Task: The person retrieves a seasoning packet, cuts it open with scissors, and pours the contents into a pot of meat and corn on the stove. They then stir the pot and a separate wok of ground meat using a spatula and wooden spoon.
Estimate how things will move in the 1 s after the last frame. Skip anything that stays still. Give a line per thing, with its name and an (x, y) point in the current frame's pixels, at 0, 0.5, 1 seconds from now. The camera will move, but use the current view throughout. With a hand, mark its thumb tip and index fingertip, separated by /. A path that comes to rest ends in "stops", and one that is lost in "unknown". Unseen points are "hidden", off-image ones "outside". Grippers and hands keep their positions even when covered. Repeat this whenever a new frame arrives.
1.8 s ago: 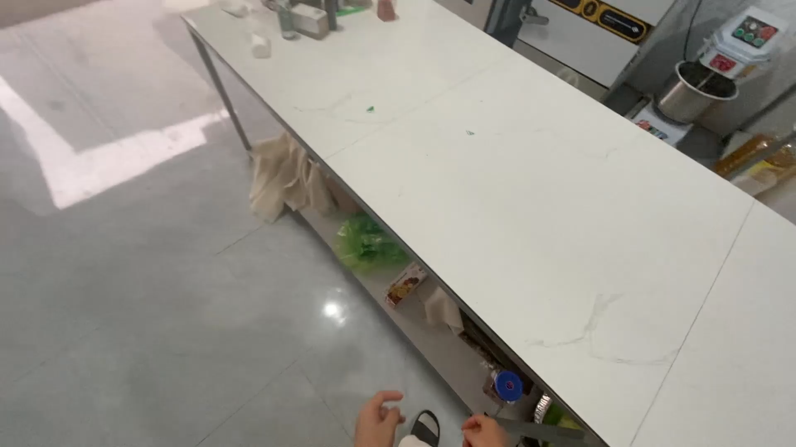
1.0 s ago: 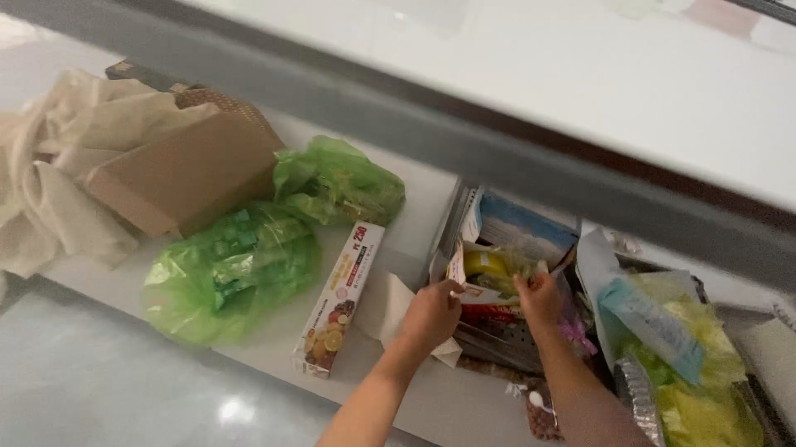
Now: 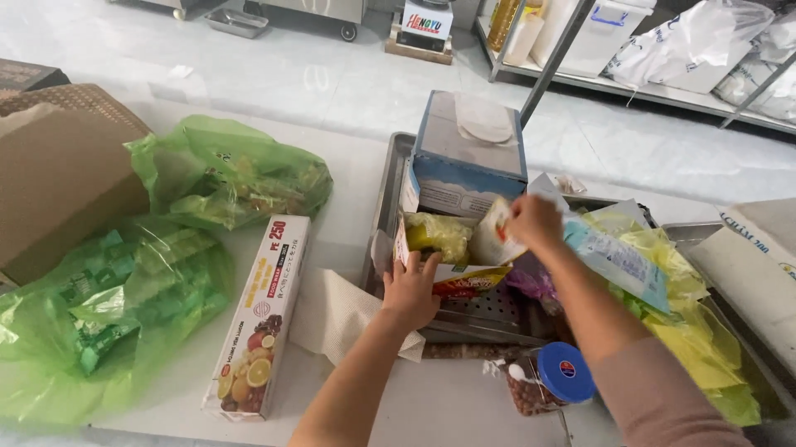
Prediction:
xá xíu seasoning packet: (496, 232) (435, 213) (439, 214)
open red and yellow carton: (450, 257) (454, 274) (454, 274)
left hand: (438, 300)/(437, 257) (427, 237)/(409, 212) (430, 233)/(412, 215)
right hand: (513, 222)/(511, 222) (489, 172)/(489, 183) (482, 250)/(495, 239)

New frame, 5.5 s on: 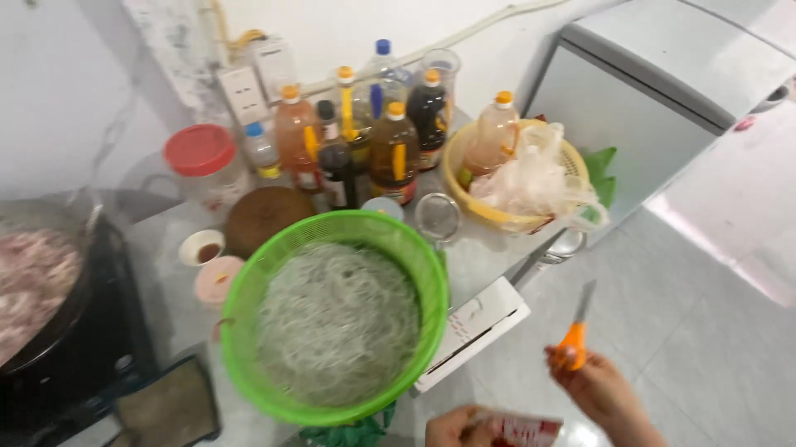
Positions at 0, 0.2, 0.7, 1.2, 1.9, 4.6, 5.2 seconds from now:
xá xíu seasoning packet: (516, 432) (554, 314) (596, 170) (594, 157) (600, 164) hidden hidden
orange-handled scissors: (575, 335) (644, 251) (634, 141) (644, 139) (639, 152) hidden hidden
left hand: (494, 420)/(495, 421) (533, 293)/(535, 291) (584, 152)/(577, 150) (577, 142)/(568, 138) (582, 149)/(577, 149) unknown
right hand: (569, 350)/(553, 352) (626, 279)/(598, 268) (619, 152)/(620, 147) (664, 166)/(673, 142) (657, 175)/(675, 150) (534, 181)/(533, 187) (435, 315)/(428, 316)

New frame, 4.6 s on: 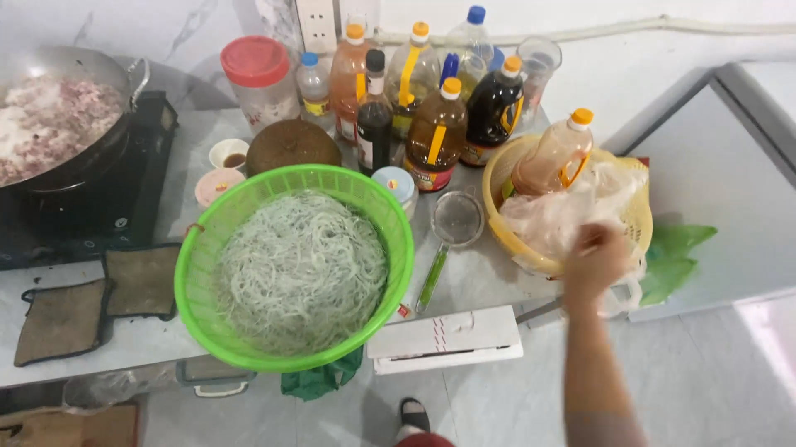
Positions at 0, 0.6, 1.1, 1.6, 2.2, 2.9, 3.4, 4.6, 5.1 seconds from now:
right hand: (577, 230)/(573, 237) (407, 317)/(399, 315) (430, 180)/(425, 174) outside outside outside outside outside outside

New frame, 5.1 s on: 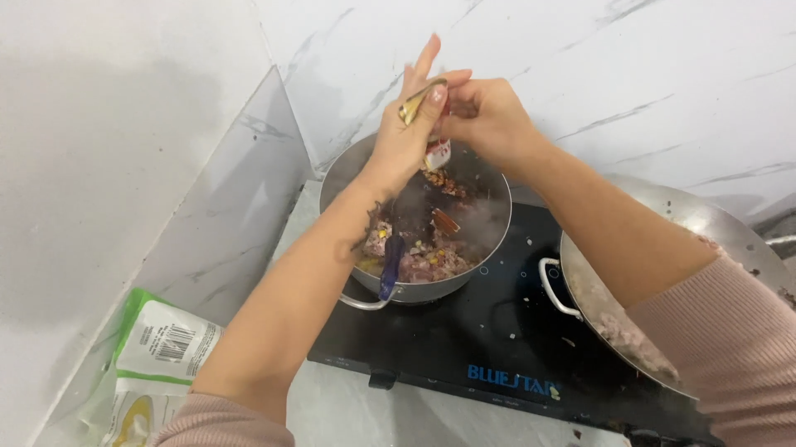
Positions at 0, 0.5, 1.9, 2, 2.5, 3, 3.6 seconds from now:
xá xíu seasoning packet: (432, 127) (427, 139) (427, 144) (431, 139) (443, 131) (436, 163) hidden
left hand: (443, 88)/(449, 55) (439, 83)/(452, 116) (445, 108)/(462, 70) (450, 104)/(463, 50) (479, 91)/(456, 78) (495, 95)/(436, 122) (501, 100)/(445, 137)
right hand: (426, 126)/(418, 109) (430, 137)/(432, 133) (425, 159)/(417, 144) (423, 146)/(416, 137) (452, 107)/(451, 106) (449, 141)/(477, 144) (435, 155)/(445, 149)

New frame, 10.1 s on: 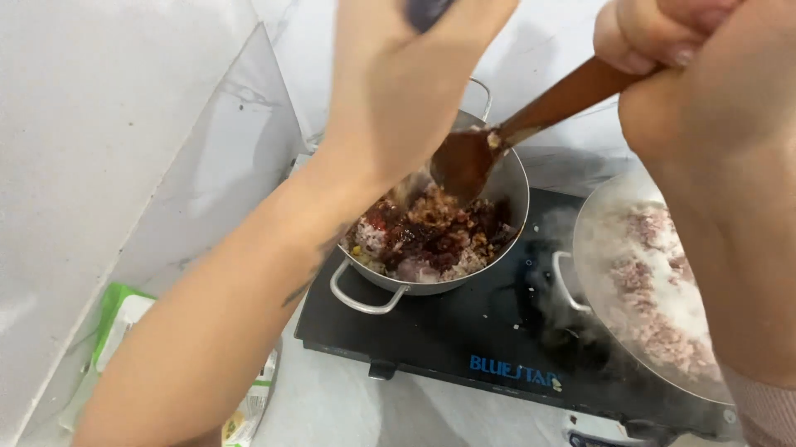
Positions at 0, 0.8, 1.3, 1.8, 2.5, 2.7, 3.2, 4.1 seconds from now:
blue-handled spatula: (414, 87) (446, 89) (312, 107) (369, 98) (374, 63) (421, 115) (359, 51) (369, 310)
wooden spoon: (537, 115) (515, 174) (530, 194) (514, 161) (567, 145) (541, 155) (488, 88) (495, 186)
right hand: outside/(709, 33) (539, 23)/(545, 109) (626, 103)/(618, 164) (621, 21)/(635, 114) outside/(737, 90) (622, 19)/(597, 106) outside/(550, 33) (532, 109)/(543, 171)

